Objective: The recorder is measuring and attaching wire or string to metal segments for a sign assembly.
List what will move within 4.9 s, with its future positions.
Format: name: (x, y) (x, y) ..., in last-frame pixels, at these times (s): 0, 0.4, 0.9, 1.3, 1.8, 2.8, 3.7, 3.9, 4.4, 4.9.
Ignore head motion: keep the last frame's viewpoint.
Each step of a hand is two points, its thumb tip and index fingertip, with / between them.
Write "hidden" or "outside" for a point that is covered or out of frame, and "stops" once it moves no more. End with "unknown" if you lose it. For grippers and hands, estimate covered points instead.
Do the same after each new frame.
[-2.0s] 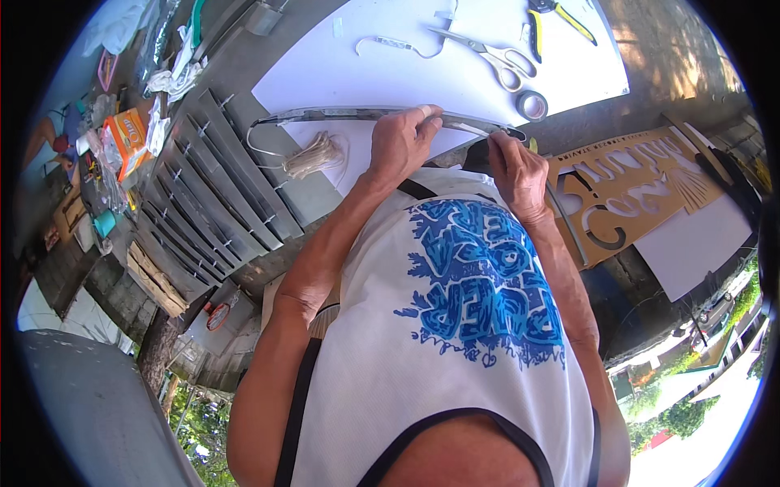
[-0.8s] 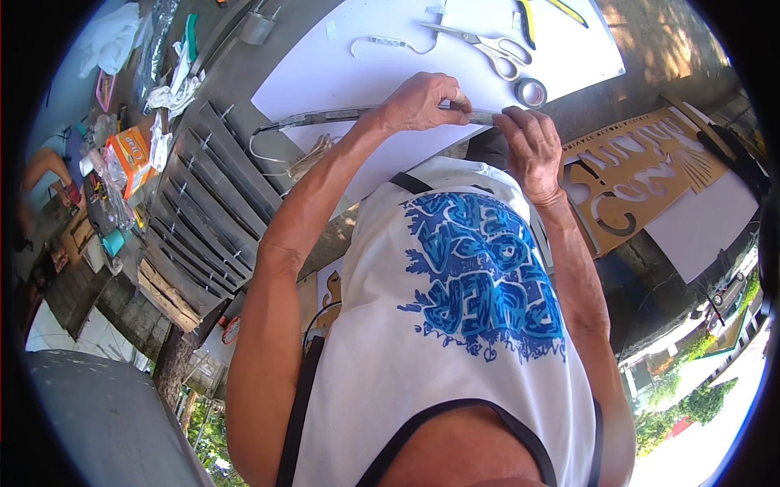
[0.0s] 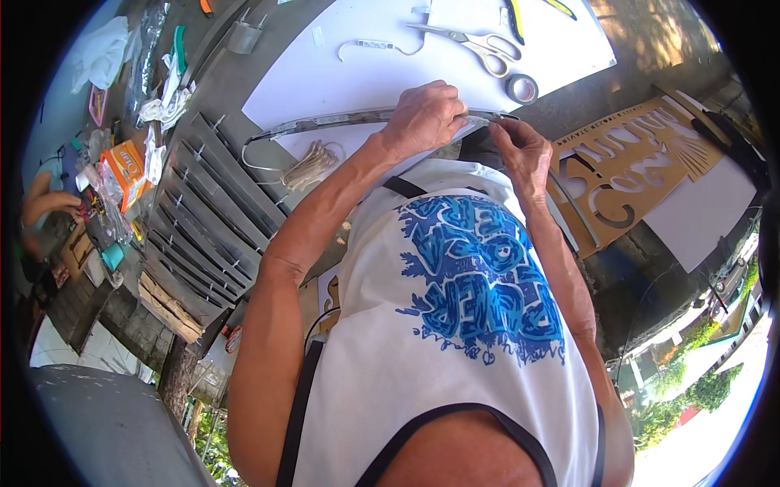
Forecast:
left hand: (465, 122)/(463, 114) (434, 125)/(431, 113) (447, 152)/(452, 122) (454, 153)/(455, 122) (463, 149)/(459, 124) (465, 146)/(460, 125) (468, 150)/(471, 129) (470, 154)/(477, 127) (462, 145)/(472, 127) (452, 142)/(458, 124)
right hand: (495, 127)/(496, 125) (498, 123)/(503, 121) (500, 121)/(503, 121) (499, 123)/(499, 122) (500, 124)/(499, 123) (497, 135)/(494, 141) (503, 137)/(503, 139) (514, 154)/(515, 145) (493, 169)/(490, 142) (484, 149)/(484, 122)

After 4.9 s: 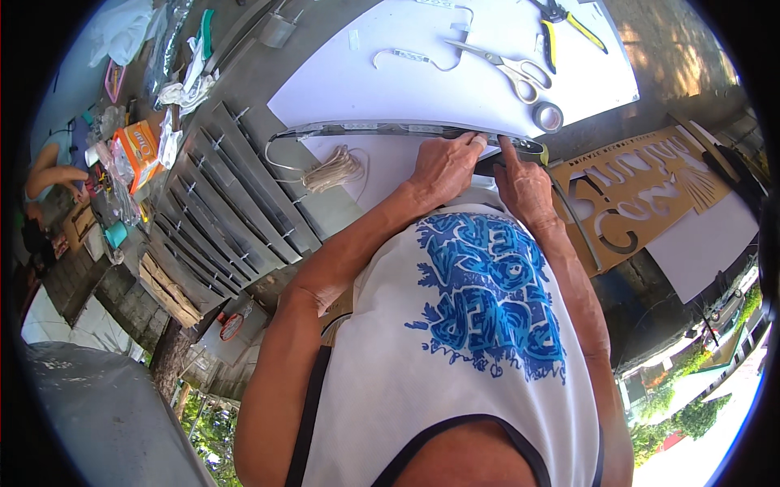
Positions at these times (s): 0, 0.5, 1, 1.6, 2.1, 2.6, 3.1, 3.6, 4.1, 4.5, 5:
long metal strip with white wire attached: (405, 128) (405, 130) (405, 131) (387, 130) (368, 133) (370, 140) (349, 162) (292, 208) (220, 300) (182, 327) (187, 294)
left hand: (472, 159)/(480, 141) (478, 155)/(482, 150) (480, 154)/(486, 145) (444, 165)/(438, 150) (439, 169)/(432, 158) (450, 159)/(442, 150) (419, 142)/(413, 132) (347, 167)/(339, 156) (255, 258)/(257, 245) (203, 299)/(207, 289) (209, 278)/(210, 275)
right hand: (502, 168)/(505, 142) (504, 152)/(508, 150) (503, 154)/(506, 146) (504, 159)/(492, 121) (476, 143)/(467, 119) (457, 144)/(452, 126) (442, 158)/(435, 140) (413, 120)/(401, 121) (251, 439)/(242, 451) (219, 265)/(199, 246) (325, 189)/(327, 159)

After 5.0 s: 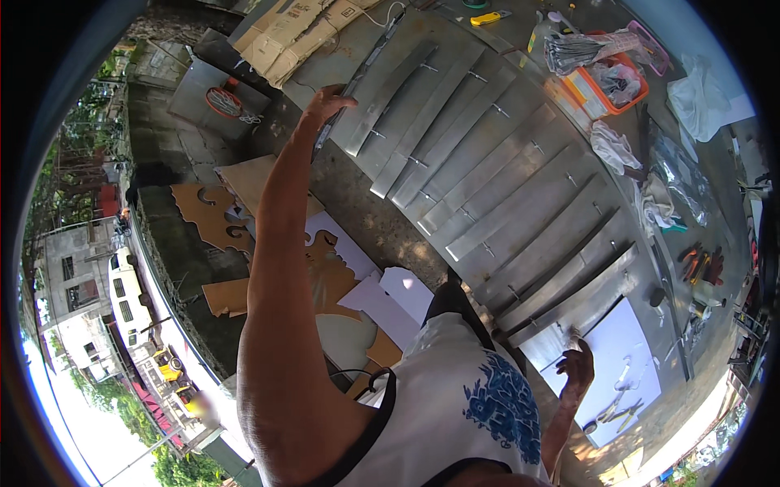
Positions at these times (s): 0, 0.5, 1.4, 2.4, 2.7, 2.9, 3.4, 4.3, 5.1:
long metal strip with white wire attached: (356, 80) (368, 72) (385, 73) stops
long metal strip: (576, 298) (576, 298) (576, 298) (610, 338) (605, 354) (602, 346) (597, 338) (595, 326) (589, 323)
scissors with cream handles: (609, 408) (609, 408) (609, 408) (609, 408) (609, 408) (609, 408) (609, 408) (617, 385) (638, 427)
left hand: (356, 102)/(353, 96) (360, 101)/(351, 94) (369, 99)/(363, 82) (579, 365)/(588, 335) (582, 377)/(584, 358) (575, 369)/(575, 355) (569, 354)/(563, 348) (558, 353)/(566, 342) (549, 353)/(556, 342)
right hand: (572, 356)/(581, 339) (558, 359)/(563, 348) (578, 317)/(577, 312) (615, 326)/(613, 325) (613, 343)/(612, 339) (612, 357)/(609, 352) (609, 395)/(608, 388) (607, 391)/(618, 384) outside

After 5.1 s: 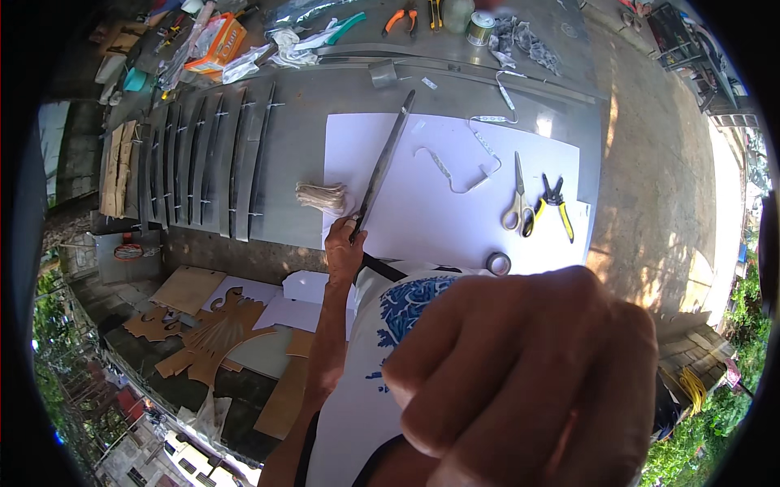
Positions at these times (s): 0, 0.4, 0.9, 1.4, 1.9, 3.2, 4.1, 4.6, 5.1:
long metal strip: (378, 174) (382, 182) (394, 180) (391, 180) stops
white wired LED module string: (441, 166) (441, 166) (441, 166) (462, 159) (493, 159) (435, 198) (450, 194) (471, 183) (455, 192)
left hand: (365, 234)/(356, 219) (368, 237)/(360, 222) (374, 235)/(369, 219) (369, 236)/(361, 210) (454, 189)/(457, 152) (435, 263)/(421, 258) (433, 247)/(427, 239) (458, 192)/(454, 174) (441, 147)/(455, 154)
right hand: (503, 482)/(433, 445) outside (449, 185)/(453, 170) (469, 172)/(470, 165) (504, 162)/(496, 156) (491, 180)/(484, 177) (489, 124)/(493, 126) (508, 122)/(504, 127) (474, 215)/(475, 208)

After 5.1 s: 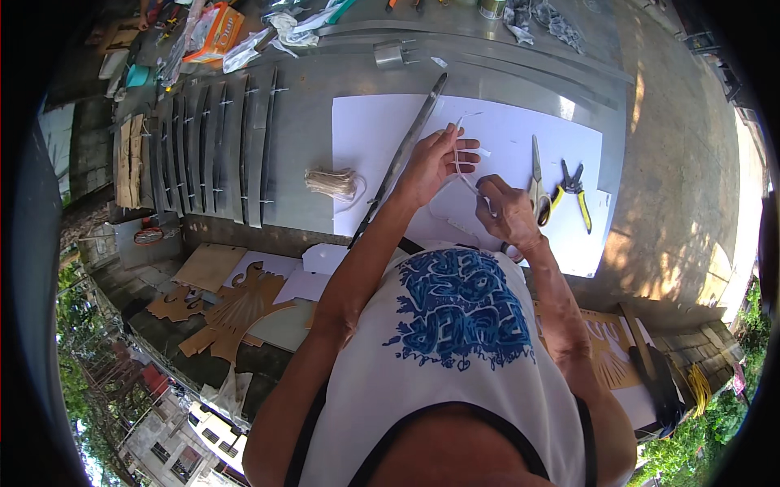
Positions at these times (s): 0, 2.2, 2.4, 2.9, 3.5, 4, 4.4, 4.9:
white wired LED module string: (466, 178) (477, 181) (480, 193) (477, 205) (484, 201) (481, 199) (481, 203) (476, 220)
yellow and black wire stripper: (572, 186) (572, 186) (572, 186) (572, 186) (572, 186) (569, 180) (581, 182) (516, 178)
left hand: (451, 128)/(468, 135) (477, 153)/(476, 156) (473, 162)/(469, 163) (473, 189)/(473, 184) (478, 178)/(477, 172) (475, 181)/(472, 175) (474, 183)/(472, 179) (483, 208)/(483, 203)
right hand: (487, 199)/(488, 192) (484, 174)/(487, 170) (494, 177)/(499, 157) (482, 191)/(495, 192) (560, 200)/(580, 200) (548, 193)/(577, 199) (571, 195)/(567, 199) (495, 204)/(499, 194)

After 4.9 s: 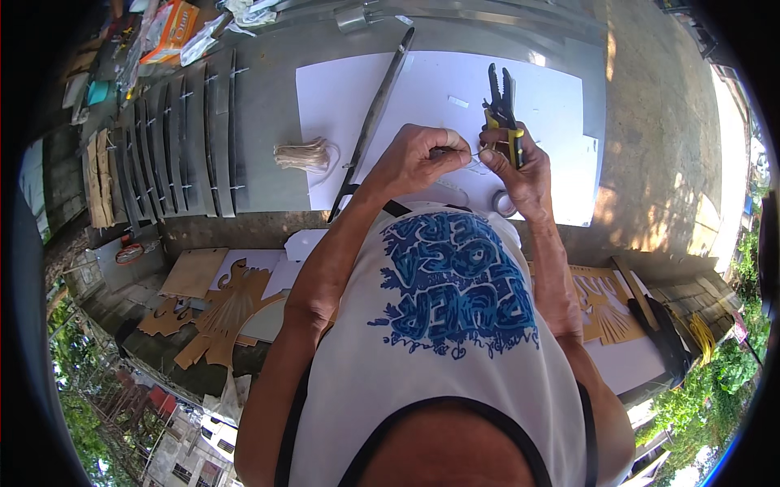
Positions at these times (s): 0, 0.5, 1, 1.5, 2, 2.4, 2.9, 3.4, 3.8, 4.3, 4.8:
white wired LED module string: (461, 173) (464, 168) (455, 149) (442, 157) (442, 164) (443, 165) (443, 164) (445, 163) (442, 162) (448, 167) (450, 168)
yellow and black wire stripper: (501, 114) (504, 111) (508, 108) (475, 144) (470, 146) (472, 148) (472, 150) (475, 148) (488, 134) (484, 93) (505, 84)
left hand: (467, 159)/(465, 155) (469, 157)/(467, 151) (450, 121)/(448, 113) (445, 108)/(443, 101) (449, 117)/(447, 109) (447, 121)/(447, 117) (442, 121)/(444, 113) (453, 119)/(449, 109) (452, 125)/(450, 123) (453, 121)/(451, 118) (458, 128)/(460, 101)
right hand: (479, 153)/(482, 143) (480, 148)/(486, 140) (499, 138)/(486, 138) (487, 165)/(475, 172) (483, 164)/(475, 171) (478, 167)/(478, 172) (475, 170)/(478, 174) (474, 171)/(487, 170) (484, 155)/(479, 166) (462, 132)/(459, 125) (483, 120)/(476, 116)

